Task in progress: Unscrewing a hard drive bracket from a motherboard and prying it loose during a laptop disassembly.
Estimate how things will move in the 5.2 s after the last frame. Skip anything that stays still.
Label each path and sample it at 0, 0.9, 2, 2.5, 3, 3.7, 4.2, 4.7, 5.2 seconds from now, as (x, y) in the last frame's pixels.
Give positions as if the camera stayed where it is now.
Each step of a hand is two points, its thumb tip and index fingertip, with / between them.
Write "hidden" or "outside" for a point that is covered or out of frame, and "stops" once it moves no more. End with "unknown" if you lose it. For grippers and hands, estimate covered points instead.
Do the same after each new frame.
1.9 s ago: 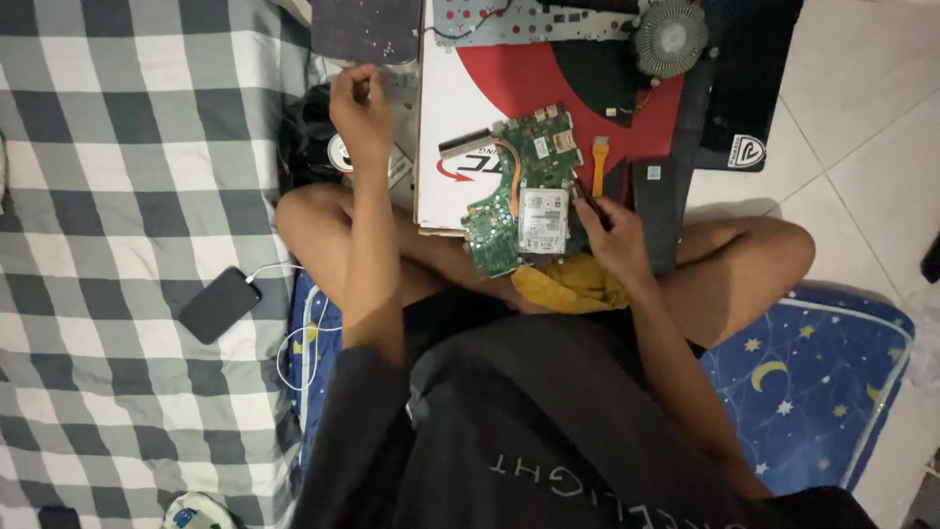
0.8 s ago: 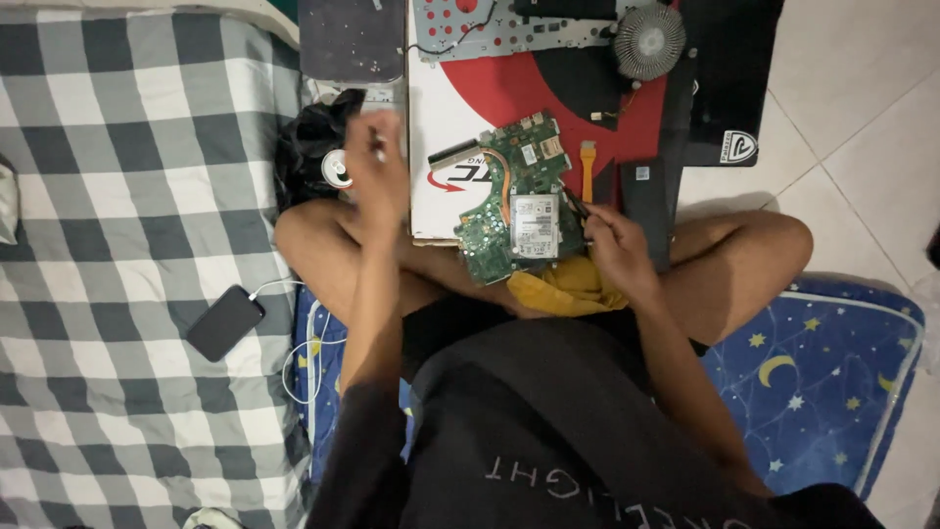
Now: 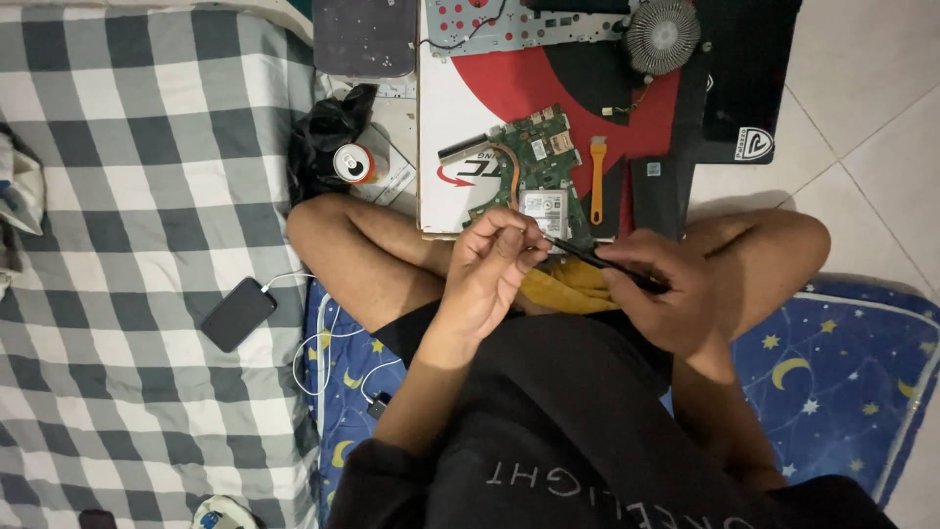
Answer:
black precision screwdriver: (599, 262) (605, 266) (613, 247) (606, 207) (554, 165) (551, 160) (549, 160) (542, 169) (543, 165)
left hand: (513, 230)/(523, 229) (524, 237)/(533, 233) (527, 248)/(526, 241) (530, 230)/(521, 205) (528, 196)/(524, 187) (526, 193)/(525, 181) (521, 194)/(526, 181) (510, 195)/(522, 183) (513, 193)/(521, 182)
right hand: (603, 270)/(599, 249) (602, 270)/(597, 254) (640, 238)/(675, 247) (583, 207)/(595, 200) (537, 168)/(533, 169) (533, 163)/(529, 164) (531, 163)/(529, 162) (525, 179)/(523, 178) (523, 174)/(522, 171)

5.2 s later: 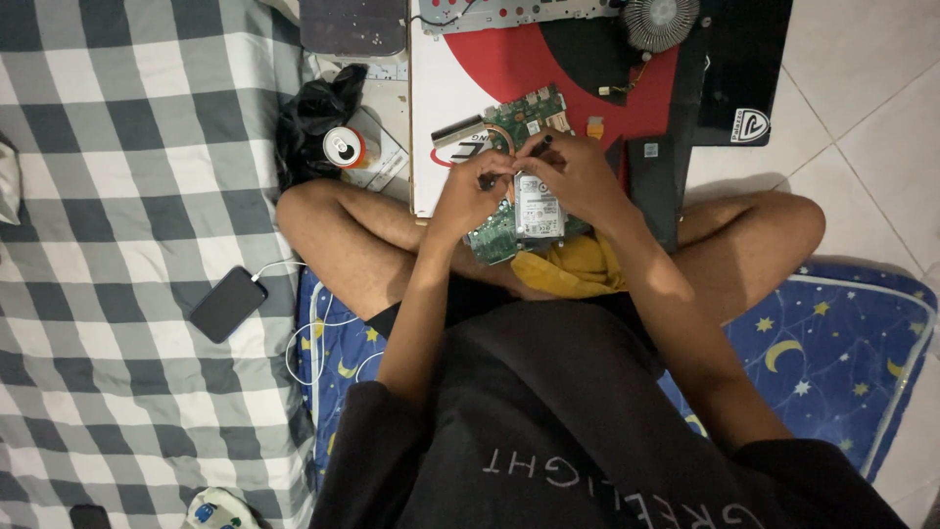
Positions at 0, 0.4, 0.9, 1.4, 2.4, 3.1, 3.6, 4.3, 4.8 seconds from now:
black precision screwdriver: (539, 148) (538, 148) (532, 149) (522, 161) (516, 169) stops
left hand: (508, 178)/(517, 167) (509, 180)/(520, 168) (525, 180)/(518, 170) (524, 172)/(522, 166) (527, 198)/(513, 169) stops
right hand: (519, 158)/(518, 154) (519, 156)/(518, 154) (513, 161)/(514, 156) (526, 166)/(511, 146) (517, 165)/(540, 165) (527, 152)/(525, 155) (531, 157)/(526, 153) (514, 159)/(514, 156) (510, 163)/(522, 160)

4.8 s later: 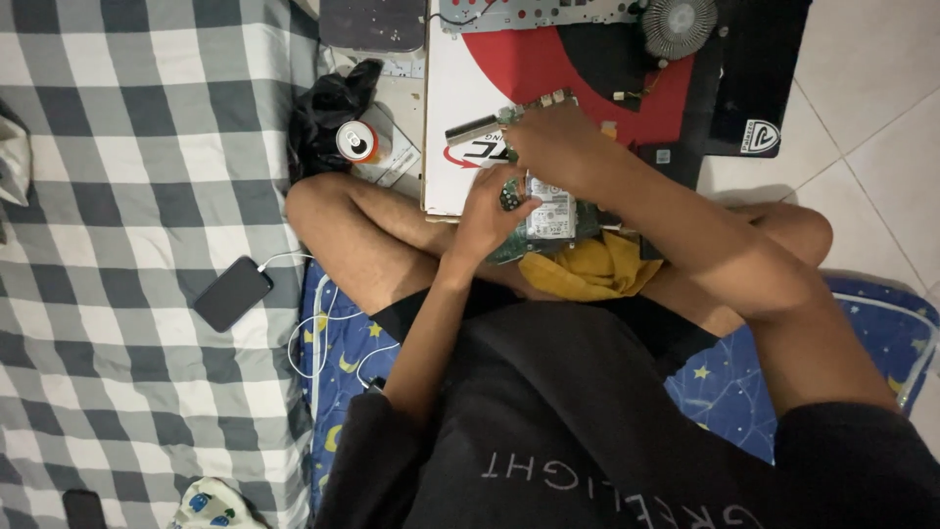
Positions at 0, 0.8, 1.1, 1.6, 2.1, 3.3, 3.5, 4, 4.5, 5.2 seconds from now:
black precision screwdriver: (527, 173) (528, 173) (529, 172) (531, 170) (529, 174) (529, 173) (529, 174) (583, 150) (609, 220) (595, 222)
left hand: (542, 202)/(528, 174) (542, 202)/(528, 174) (543, 202)/(531, 174) (544, 199)/(530, 171) (542, 202)/(529, 174) (544, 201)/(532, 170) (542, 201)/(531, 172) (518, 181)/(509, 152) (385, 50)/(385, 44) (386, 46)/(386, 44)
right hand: (523, 163)/(535, 161) (527, 159)/(545, 164) (527, 160)/(537, 161) (540, 162)/(545, 165) (536, 170)/(537, 162) (536, 165)/(541, 161) (532, 162)/(538, 164) (581, 160)/(577, 143) (597, 227)/(597, 214) (590, 227)/(590, 219)

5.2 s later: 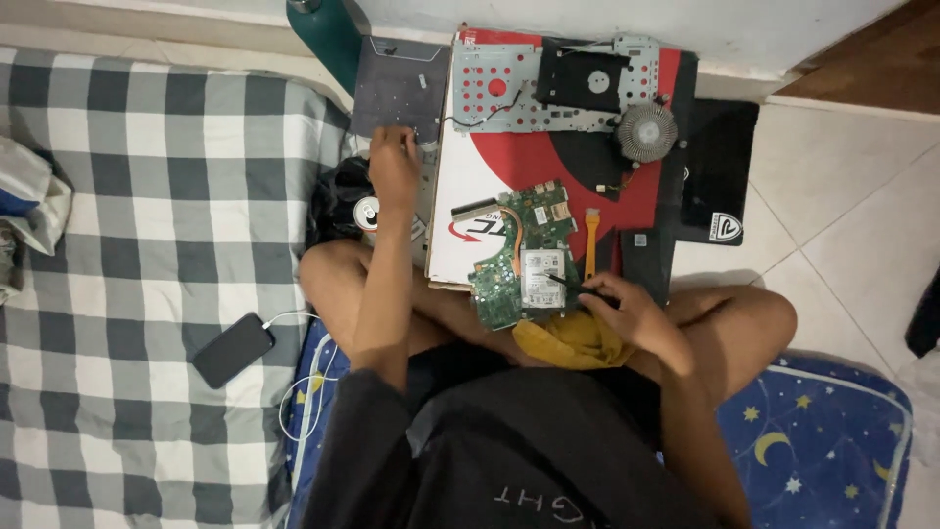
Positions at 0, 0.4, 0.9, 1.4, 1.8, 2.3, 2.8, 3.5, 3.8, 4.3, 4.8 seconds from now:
black precision screwdriver: (583, 289) (574, 290) (581, 273) (590, 294) (621, 309) (605, 305) (602, 302) (613, 308) stops
left hand: (408, 136)/(408, 135) (401, 135)/(400, 138) (444, 202)/(451, 210) (529, 266)/(536, 266) (546, 271)/(552, 273) (531, 266)/(538, 268) (535, 270)/(541, 271) stops
right hand: (579, 294)/(579, 287) (569, 294)/(569, 288) (581, 280)/(576, 266) (597, 300)/(590, 281) (625, 311)/(615, 290) (610, 315)/(603, 296) (604, 306)/(593, 292) (617, 313)/(608, 296) (620, 318)/(614, 299) (615, 322)/(609, 303) (620, 320)/(620, 300)

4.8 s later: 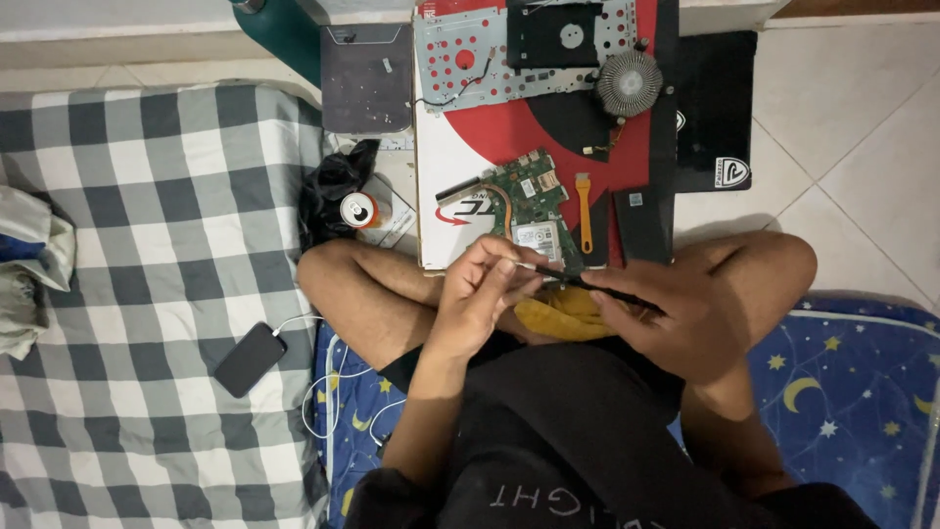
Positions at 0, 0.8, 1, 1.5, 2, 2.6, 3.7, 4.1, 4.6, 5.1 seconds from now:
black precision screwdriver: (592, 287) (595, 269) (589, 271) (559, 279) (551, 282) (538, 275) (533, 279) (526, 279) stops
left hand: (509, 260)/(517, 259) (522, 260)/(524, 262) (526, 269)/(527, 267) (522, 295)/(528, 286) (526, 297)/(528, 281) (525, 275)/(524, 270) stops
right hand: (599, 295)/(595, 275) (599, 277)/(585, 260) (599, 283)/(588, 269) (562, 286)/(559, 273) (567, 282)/(535, 262) (543, 274)/(536, 270) (530, 275)/(546, 281) (526, 270)/(549, 283) (520, 276)/(540, 278) (521, 286)/(535, 278)

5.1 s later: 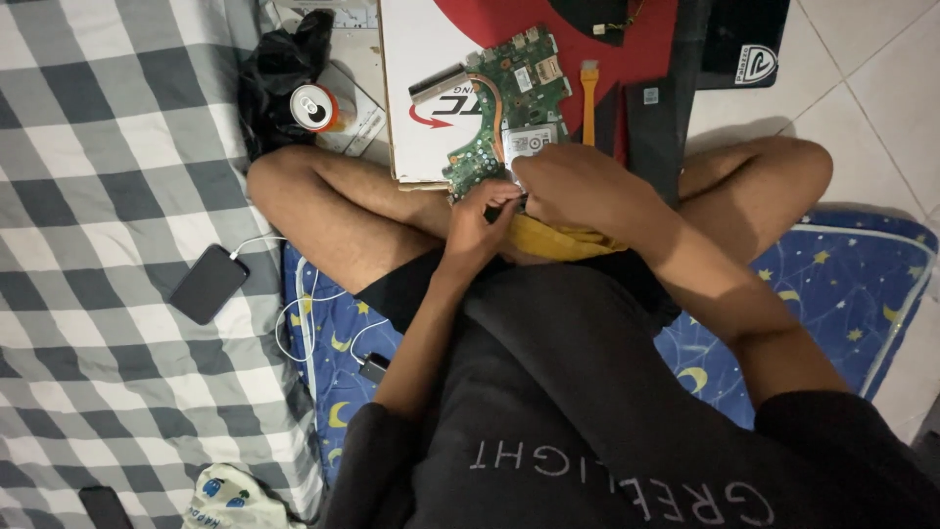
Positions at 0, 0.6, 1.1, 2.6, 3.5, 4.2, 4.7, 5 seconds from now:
left hand: (520, 199)/(520, 187) (524, 201)/(518, 191) (524, 206)/(519, 199) (524, 207)/(521, 186) (529, 212)/(518, 214) (532, 211)/(511, 179) (530, 207)/(511, 183) (525, 211)/(507, 192)
right hand: (518, 205)/(533, 195) (511, 204)/(501, 181) (509, 194)/(509, 187) (505, 205)/(514, 195) (552, 188)/(553, 166) (540, 167)/(539, 153) (543, 186)/(541, 158) (513, 188)/(516, 206)

